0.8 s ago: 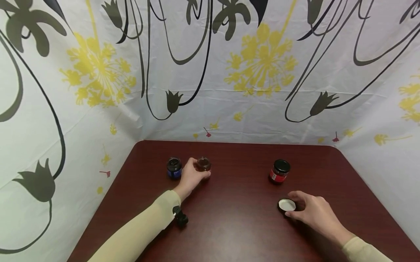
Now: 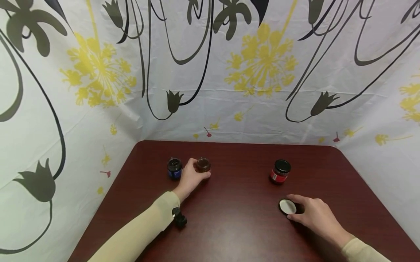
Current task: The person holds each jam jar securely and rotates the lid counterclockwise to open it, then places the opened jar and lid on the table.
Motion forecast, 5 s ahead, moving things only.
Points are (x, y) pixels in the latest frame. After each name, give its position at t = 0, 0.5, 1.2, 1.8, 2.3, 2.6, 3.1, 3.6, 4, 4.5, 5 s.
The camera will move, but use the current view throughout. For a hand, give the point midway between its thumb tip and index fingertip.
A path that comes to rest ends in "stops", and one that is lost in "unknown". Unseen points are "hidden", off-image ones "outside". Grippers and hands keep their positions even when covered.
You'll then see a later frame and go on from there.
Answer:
jam jar with bright red label: (280, 174) (280, 174) (280, 174) (280, 174) (280, 174) (280, 174) (280, 174) (280, 171) (280, 171) (278, 171) (273, 168)
left hand: (209, 169) (207, 165) (214, 153) (243, 158) (263, 165) (273, 167) (283, 169) (285, 170) (286, 170) (284, 170) (278, 167)
right hand: (291, 207) (290, 207) (296, 203) (300, 199) (309, 204) (313, 207) (310, 208) (313, 212) (313, 213) (315, 213) (309, 211)

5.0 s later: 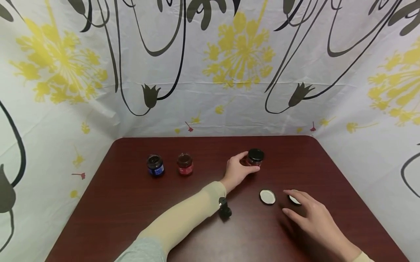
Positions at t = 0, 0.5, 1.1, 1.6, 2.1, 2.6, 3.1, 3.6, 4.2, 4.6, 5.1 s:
jam jar with bright red label: (253, 161) (243, 159) (233, 162) (227, 163) (220, 165) (219, 168) (218, 171) (219, 174) (220, 176) (221, 178) (222, 179)
black jar lid with jam-stained white inside: (256, 154) (245, 154) (236, 156) (230, 158) (224, 160) (224, 162) (224, 165) (227, 167) (229, 170) (230, 172) (230, 173)
left hand: (258, 159) (248, 158) (239, 161) (233, 162) (227, 163) (226, 167) (226, 170) (228, 173) (230, 175) (231, 177) (231, 178)
right hand: (287, 200) (280, 195) (268, 186) (259, 177) (248, 171) (241, 165) (235, 163) (233, 165) (233, 171) (234, 175) (235, 176)

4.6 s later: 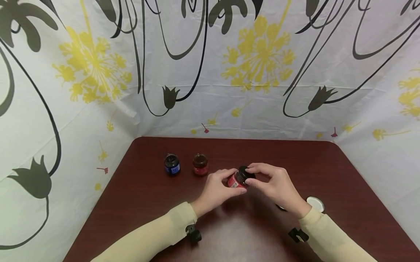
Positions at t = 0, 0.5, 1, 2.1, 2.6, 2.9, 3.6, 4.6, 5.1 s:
jam jar with bright red label: (237, 180) (238, 181) (237, 180) (235, 179) (238, 183) (239, 187) (239, 191) (239, 194) (235, 189)
black jar lid with jam-stained white inside: (247, 174) (247, 175) (246, 175) (246, 172) (249, 176) (252, 179) (252, 184) (251, 187) (248, 184)
left hand: (247, 179) (247, 180) (246, 179) (247, 179) (249, 183) (251, 189) (252, 195) (251, 197) (247, 191)
right hand: (250, 177) (251, 178) (251, 177) (250, 173) (254, 179) (256, 181) (258, 187) (257, 191) (251, 186)

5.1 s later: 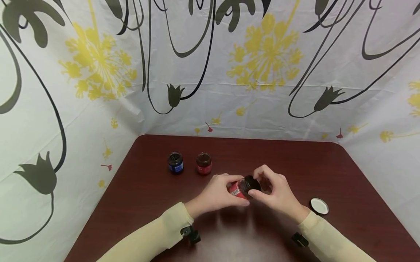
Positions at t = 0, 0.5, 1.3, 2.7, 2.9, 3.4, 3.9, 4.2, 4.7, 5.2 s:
jam jar with bright red label: (240, 189) (237, 187) (236, 191) (241, 196) (241, 196) (241, 197) (240, 198) (240, 197) stops
left hand: (252, 191) (249, 189) (248, 192) (252, 199) (253, 200) (253, 201) (252, 201) (250, 201) (251, 199) (251, 198)

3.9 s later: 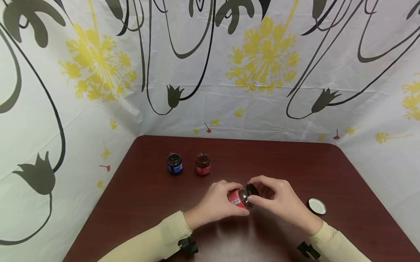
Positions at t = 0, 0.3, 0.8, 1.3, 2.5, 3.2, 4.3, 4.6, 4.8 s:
jam jar with bright red label: (239, 198) (240, 197) (239, 196) (239, 194) (239, 187) (235, 180) (229, 171) stops
black jar lid with jam-stained white inside: (252, 192) (252, 192) (252, 191) (253, 190) (260, 186) (264, 191) (265, 200) stops
left hand: (251, 201) (249, 201) (250, 199) (251, 197) (247, 190) (242, 183) (235, 172) stops
right hand: (253, 193) (253, 191) (254, 190) (255, 189) (262, 186) (266, 191) (271, 201) stops

